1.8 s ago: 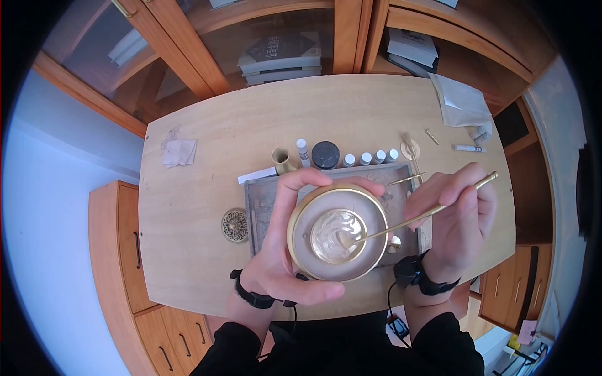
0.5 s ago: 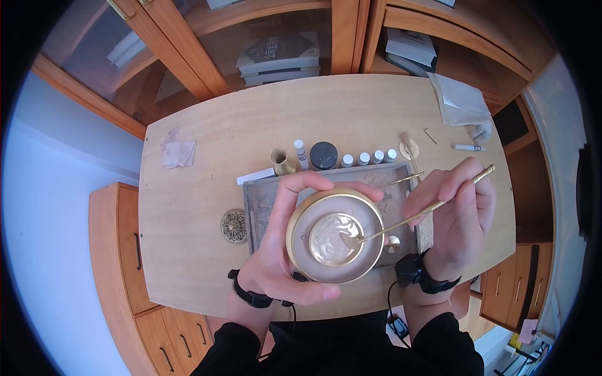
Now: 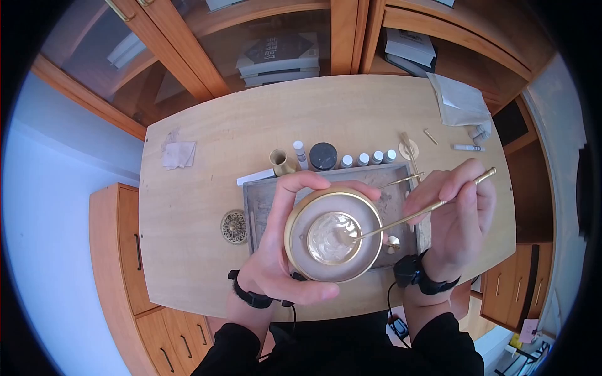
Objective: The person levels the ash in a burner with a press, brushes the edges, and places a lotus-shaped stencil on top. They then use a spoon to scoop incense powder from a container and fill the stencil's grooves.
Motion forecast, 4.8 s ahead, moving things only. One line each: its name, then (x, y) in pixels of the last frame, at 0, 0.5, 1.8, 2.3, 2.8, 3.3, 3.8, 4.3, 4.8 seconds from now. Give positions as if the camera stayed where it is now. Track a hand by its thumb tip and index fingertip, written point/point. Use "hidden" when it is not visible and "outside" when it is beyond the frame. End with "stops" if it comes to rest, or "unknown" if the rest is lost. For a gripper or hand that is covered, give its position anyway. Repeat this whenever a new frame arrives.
round brass incense burner: (333, 235) (326, 204) (330, 207) (337, 211) stops
long brass incense spatula: (420, 212) (410, 203) (405, 211) (409, 211) (413, 211) (418, 203) (416, 208) stops
round brass lotus stencil: (334, 238) (327, 207) (332, 210) (337, 214) stops
left hand: (337, 293)/(329, 176) (360, 255)/(312, 146) (360, 262)/(322, 148) (361, 263)/(329, 153) stops
right hand: (476, 183)/(444, 195) (464, 190)/(433, 194) (462, 201)/(430, 201) (462, 203)/(431, 203) (462, 211)/(434, 205) (472, 200)/(438, 200) (472, 202)/(438, 201) (460, 209)/(434, 201) (468, 213)/(439, 205)

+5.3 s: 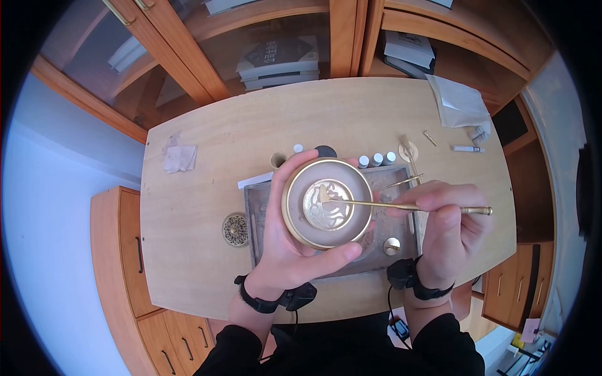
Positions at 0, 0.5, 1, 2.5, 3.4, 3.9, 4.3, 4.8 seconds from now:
round brass incense burner: (330, 206) (326, 203) (329, 203) (355, 257) (338, 229) (343, 238) (335, 242) (343, 249)
long brass incense spatula: (407, 207) (409, 205) (432, 205) (433, 238) (430, 229) (431, 225) (433, 226) (424, 235)
round brass lotus stencil: (331, 208) (327, 204) (327, 203) (355, 260) (340, 232) (345, 242) (336, 245) (345, 254)
right hand: (446, 209)/(428, 201) (454, 213)/(429, 201) (493, 216)/(457, 202) (503, 230)/(457, 225) (503, 226)/(460, 216) (500, 218)/(457, 211) (502, 212)/(460, 211) (494, 231)/(448, 219)

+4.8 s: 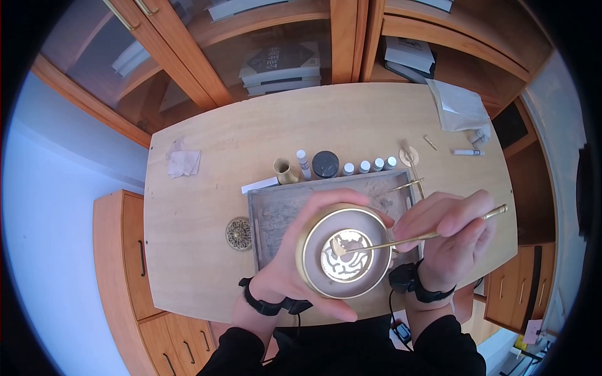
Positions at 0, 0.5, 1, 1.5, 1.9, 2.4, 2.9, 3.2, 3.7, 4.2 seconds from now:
round brass incense burner: (344, 251) (345, 246) (346, 242) (344, 238) (342, 237) (342, 237) (342, 238) (341, 240) (341, 243) (340, 273)
long brass incense spatula: (421, 237) (424, 237) (428, 237) (426, 240) (424, 238) (421, 239) (421, 235) (429, 226) (432, 222) (423, 246)
round brass lotus stencil: (346, 256) (348, 250) (349, 247) (347, 241) (345, 241) (345, 241) (344, 242) (342, 243) (342, 246) (341, 277)
left hand: (350, 327)/(362, 198) (361, 317)/(360, 192) (366, 311)/(359, 189) (368, 304)/(352, 182) (367, 303)/(350, 181) unknown
right hand: (490, 232)/(444, 222) (488, 227)/(446, 222) (492, 228)/(453, 226) (487, 236)/(449, 233) (488, 231)/(448, 229) (482, 230)/(446, 230) (483, 228)/(444, 227) (490, 211)/(450, 210) (493, 200)/(454, 207) (482, 203)/(447, 225)

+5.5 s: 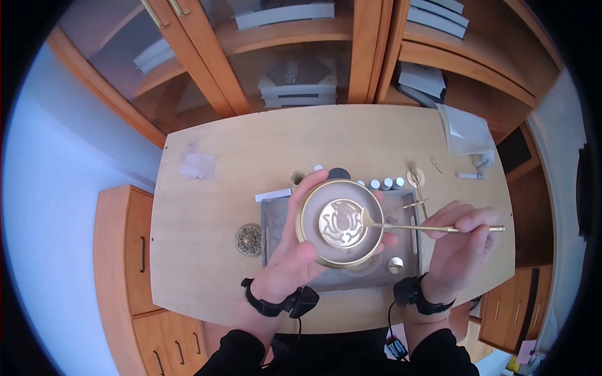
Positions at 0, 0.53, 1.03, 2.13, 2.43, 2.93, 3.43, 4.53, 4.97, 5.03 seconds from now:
round brass incense burner: (340, 224) (323, 239) (326, 241) (326, 241) (328, 242) (306, 229) (327, 238) (356, 238) stops
long brass incense spatula: (433, 228) (412, 233) (404, 232) (392, 243) (397, 241) (448, 234) (468, 214) (372, 200) (376, 200) (412, 212)
round brass lotus stencil: (342, 224) (327, 239) (331, 241) (332, 242) (333, 244) (305, 229) (330, 239) (362, 240) stops
left hand: (306, 245)/(327, 165) (349, 305)/(320, 182) (355, 300)/(319, 186) (356, 303)/(318, 186) (357, 296)/(323, 189) (338, 289)/(292, 166) (352, 287)/(327, 185) (374, 278)/(362, 196) (374, 280)/(361, 193) (372, 281)/(363, 191)
right hand: (493, 233)/(460, 223) (472, 226)/(437, 226) (463, 227)/(429, 225) (445, 237)/(413, 235) (454, 231)/(421, 230) (499, 216)/(475, 225) (503, 217)/(481, 212) (363, 259)/(376, 234) (367, 259)/(378, 232) (375, 260)/(387, 230)

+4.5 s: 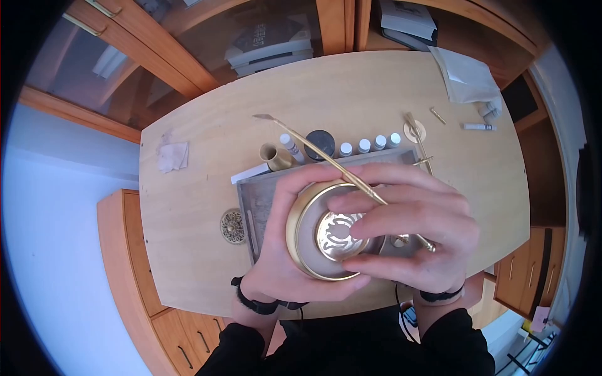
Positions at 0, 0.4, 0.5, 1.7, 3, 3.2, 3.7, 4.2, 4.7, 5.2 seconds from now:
round brass incense burner: (334, 231) (334, 231) (333, 230) (287, 210) (275, 207) stops
long brass incense spatula: (350, 176) (355, 175) (411, 192) (385, 223) (387, 217) (395, 214) (398, 211) (389, 221) (386, 228) (391, 225)
round brass lotus stencil: (341, 234) (340, 236) (339, 234) (293, 212) (278, 208) stops
left hand: (365, 278)/(335, 170) (364, 283)/(333, 166) (362, 285)/(334, 163) (236, 233)/(269, 129) unknown
right hand: (344, 260)/(357, 229) (350, 261)/(360, 227) (359, 265)/(372, 226) (480, 235)/(425, 223) (468, 224)/(419, 219) (480, 220)/(427, 214) (487, 218)/(433, 211) (478, 232)/(425, 221) (469, 237)/(417, 228) (471, 230)/(422, 228)

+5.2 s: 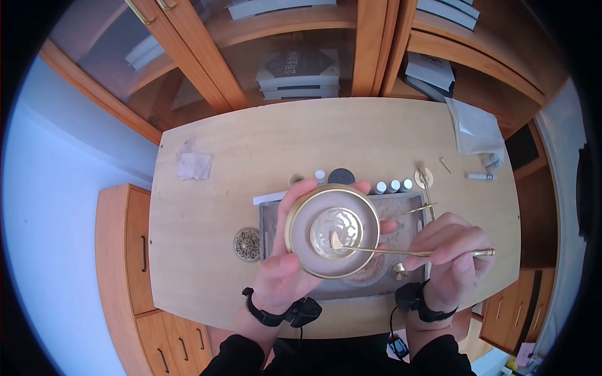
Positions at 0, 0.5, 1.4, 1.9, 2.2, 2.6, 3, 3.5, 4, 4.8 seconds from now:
round brass incense burner: (332, 231) (333, 232) (328, 241) (309, 255) (313, 231) (321, 222) (325, 236) (336, 242) (339, 244) (344, 246)
long brass incense spatula: (414, 253) (419, 248) (449, 243) (434, 260) (428, 243) (432, 239) (428, 237) (423, 240) (421, 242) (431, 239)
round brass lotus stencil: (336, 233) (337, 234) (330, 242) (313, 254) (317, 228) (324, 222) (329, 236) (340, 242) (342, 244) (347, 247)
left hand: (290, 256)/(316, 165) (290, 255)/(316, 166) (268, 253)/(310, 173) (352, 329)/(301, 195) (365, 298)/(296, 175) (259, 235)/(290, 158) (284, 275)/(292, 170) (306, 285)/(297, 187) unknown
right hand: (466, 257)/(433, 256) (472, 253)/(438, 250) (511, 247)/(477, 249) (505, 258)/(467, 260) (496, 246)/(458, 247) (498, 241)/(463, 244) (494, 240)/(457, 243) (493, 242)/(452, 240) (492, 245)/(449, 245) (482, 280)/(442, 259)

